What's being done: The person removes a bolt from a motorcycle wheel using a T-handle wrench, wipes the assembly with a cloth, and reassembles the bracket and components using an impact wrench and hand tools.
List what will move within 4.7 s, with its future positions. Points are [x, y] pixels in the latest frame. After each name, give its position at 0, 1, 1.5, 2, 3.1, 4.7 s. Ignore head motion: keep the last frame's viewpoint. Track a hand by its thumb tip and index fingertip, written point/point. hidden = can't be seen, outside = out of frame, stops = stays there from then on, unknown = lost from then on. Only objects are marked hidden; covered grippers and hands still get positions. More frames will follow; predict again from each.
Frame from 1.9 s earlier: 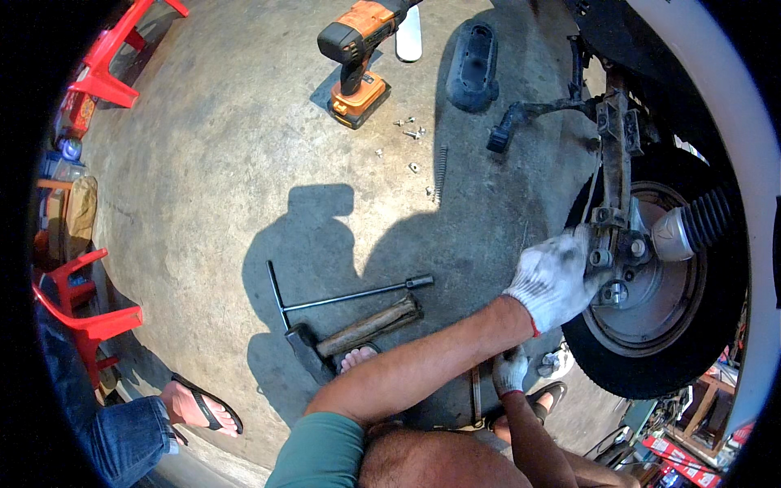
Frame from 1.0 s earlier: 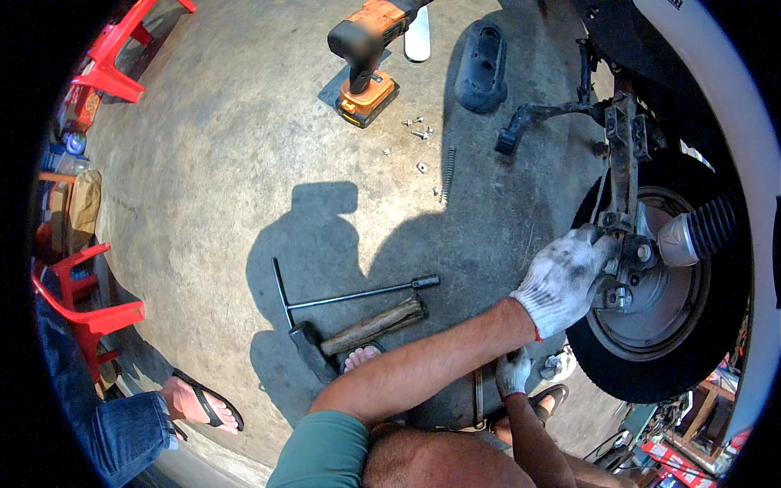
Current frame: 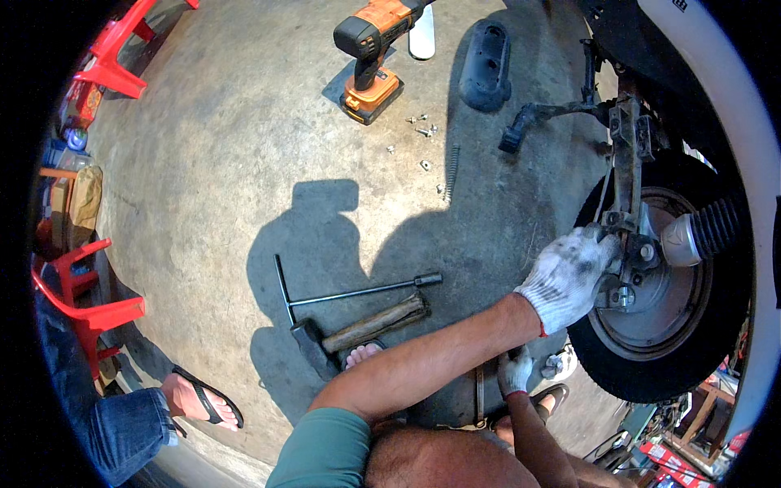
left hand: [608, 277]/[602, 246] [605, 277]/[601, 247] [606, 278]/[602, 247] [604, 276]/[602, 244] [592, 264]/[590, 244] [443, 197]/[445, 187]

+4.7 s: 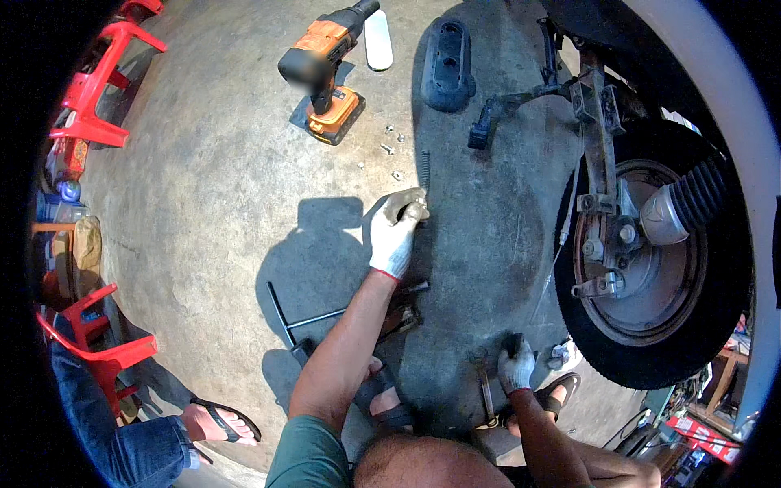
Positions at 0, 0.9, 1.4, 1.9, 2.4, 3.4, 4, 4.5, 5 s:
dirty white cloth: [564, 355] [564, 355] [564, 355] [564, 355] [564, 355] [564, 355] [564, 355] [573, 368] [539, 362]
small silver bolt: [422, 201] [440, 237] [450, 257] hidden hidden hidden hidden hidden hidden
left hand: [419, 205]/[420, 194] [423, 218]/[426, 214] [445, 259]/[447, 251] [465, 329]/[467, 319] [429, 345]/[426, 328] [474, 412]/[499, 333] [495, 392]/[500, 354] [510, 390]/[507, 353] [527, 402]/[529, 363]
right hand: [504, 349]/[510, 341] [504, 349]/[509, 338] [494, 393]/[502, 387] [492, 374]/[487, 370] [474, 363]/[465, 361] [595, 328]/[591, 326] [560, 334]/[564, 331] [586, 341]/[588, 335] [555, 331]/[546, 332]

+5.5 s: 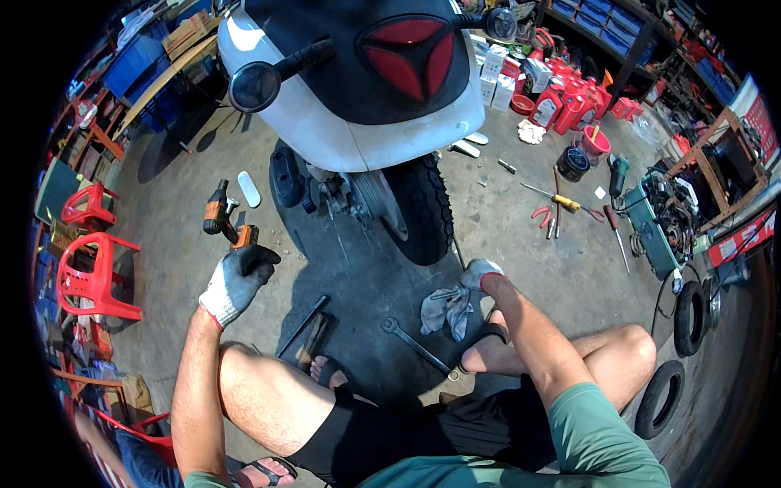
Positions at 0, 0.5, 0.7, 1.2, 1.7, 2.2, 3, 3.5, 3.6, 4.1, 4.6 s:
silver T-handle socket wrench: [460, 255] [487, 236] [523, 220] [495, 261] [475, 256] [503, 250] [319, 275] [303, 277] [307, 278] [292, 274] [292, 278]
dirty white cloth: [447, 311] [460, 309] [462, 309] [462, 309] [456, 309] [482, 301] [500, 297] stops
left hand: [266, 269]/[274, 262] [264, 273]/[273, 264] [270, 270]/[278, 260] [274, 267]/[283, 258] [267, 272]/[275, 265] [274, 261]/[281, 253] [362, 325]/[365, 318] [329, 322]/[334, 324] [326, 325]/[332, 325] [318, 338]/[324, 339] [315, 341]/[322, 344]
right hand: [466, 280]/[470, 275] [507, 263]/[512, 260] [528, 247]/[533, 250] [484, 284]/[485, 287] [484, 288]/[490, 288] [512, 250]/[509, 256] [371, 318]/[367, 318] [418, 290]/[417, 290] [418, 282]/[416, 281] [419, 275]/[415, 273] [415, 279]/[409, 278]

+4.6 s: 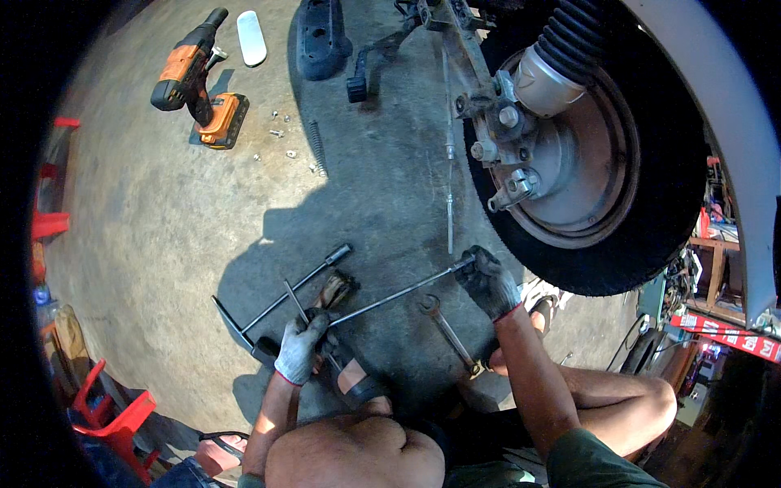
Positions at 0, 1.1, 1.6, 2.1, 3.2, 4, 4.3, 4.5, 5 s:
silver T-handle socket wrench: [387, 299] [343, 227] [336, 205] [340, 196] [335, 167] [331, 153] [332, 159] [337, 157] [325, 165]
small silver bolt: hidden [464, 142] [472, 127] [483, 122] hidden hidden hidden hidden hidden
left hand: [323, 315]/[330, 317] [259, 275]/[278, 276] [252, 242]/[274, 240] [255, 232]/[273, 228] [200, 206]/[227, 215] [198, 212]/[199, 196] [194, 215]/[208, 199] [205, 217]/[200, 195] [203, 226]/[198, 200]
right hand: [481, 255]/[472, 250] [457, 159]/[444, 138] [469, 140]/[457, 127] [472, 139]/[462, 122] [291, 173]/[272, 182] [299, 150]/[280, 160] [307, 155]/[289, 165] [311, 152]/[291, 161] [287, 173]/[272, 182]

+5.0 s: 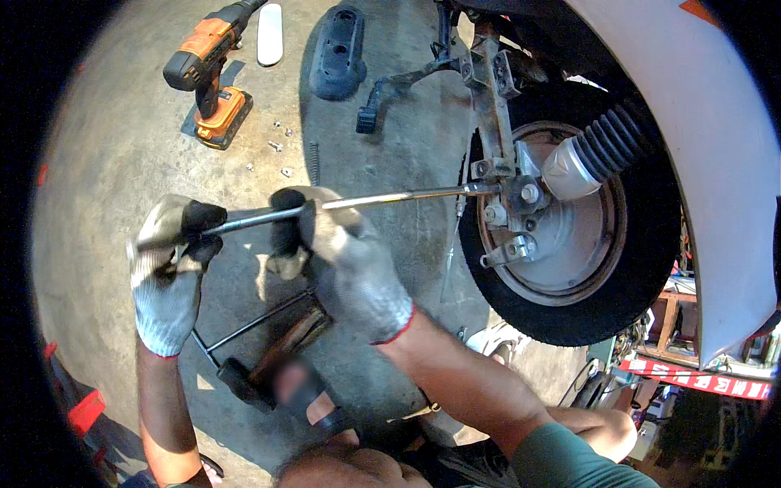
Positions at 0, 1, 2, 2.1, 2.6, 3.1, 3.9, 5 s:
silver T-handle socket wrench: [345, 204] [347, 200] [338, 214] [334, 215] [341, 217] [343, 222] [344, 216] [351, 218]
left hand: [198, 240]/[196, 209] [185, 239]/[188, 207] [209, 249]/[220, 215] [190, 238]/[189, 204] [181, 241]/[196, 231] [214, 250]/[203, 218] [213, 240]/[217, 198] [188, 243]/[234, 254]
right hand: [311, 207]/[286, 209] [317, 195]/[289, 203] [336, 199]/[311, 212] [337, 199]/[311, 211] [346, 203]/[324, 204] [361, 202]/[336, 205] [376, 195]/[352, 199] [384, 194]/[364, 196]

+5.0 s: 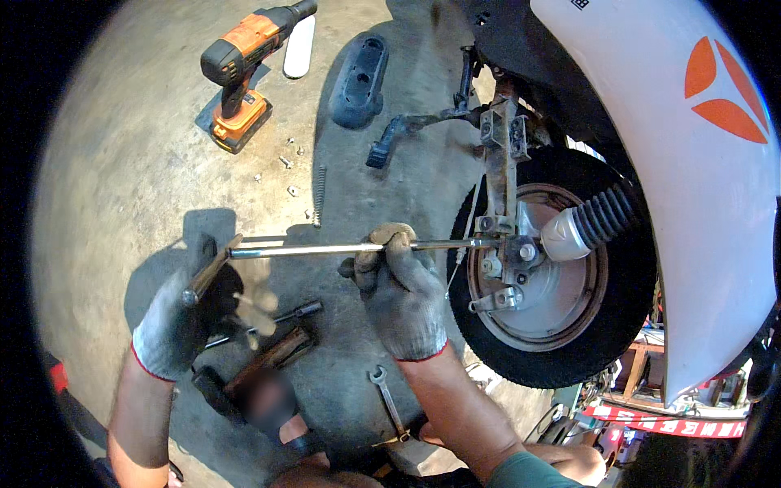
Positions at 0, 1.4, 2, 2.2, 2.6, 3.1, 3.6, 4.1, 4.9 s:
silver T-handle socket wrench: [351, 248] [268, 276] [323, 312] [323, 312] [323, 312] [323, 312] hidden hidden hidden
left hand: [206, 245]/[247, 266] [187, 295]/[181, 282] [411, 397]/[411, 200] [694, 378]/[715, 288] [621, 338]/[604, 296] [582, 364]/[565, 320] [582, 378]/[564, 347] [592, 421]/[573, 415] [622, 414]/[573, 374]
right hand: [403, 236]/[383, 233] [366, 352]/[356, 344] [583, 402]/[582, 395] [584, 406]/[585, 400] [549, 399]/[545, 397] [507, 359]/[503, 353] [523, 280]/[523, 281] [513, 279]/[517, 273] [516, 278]/[519, 274]

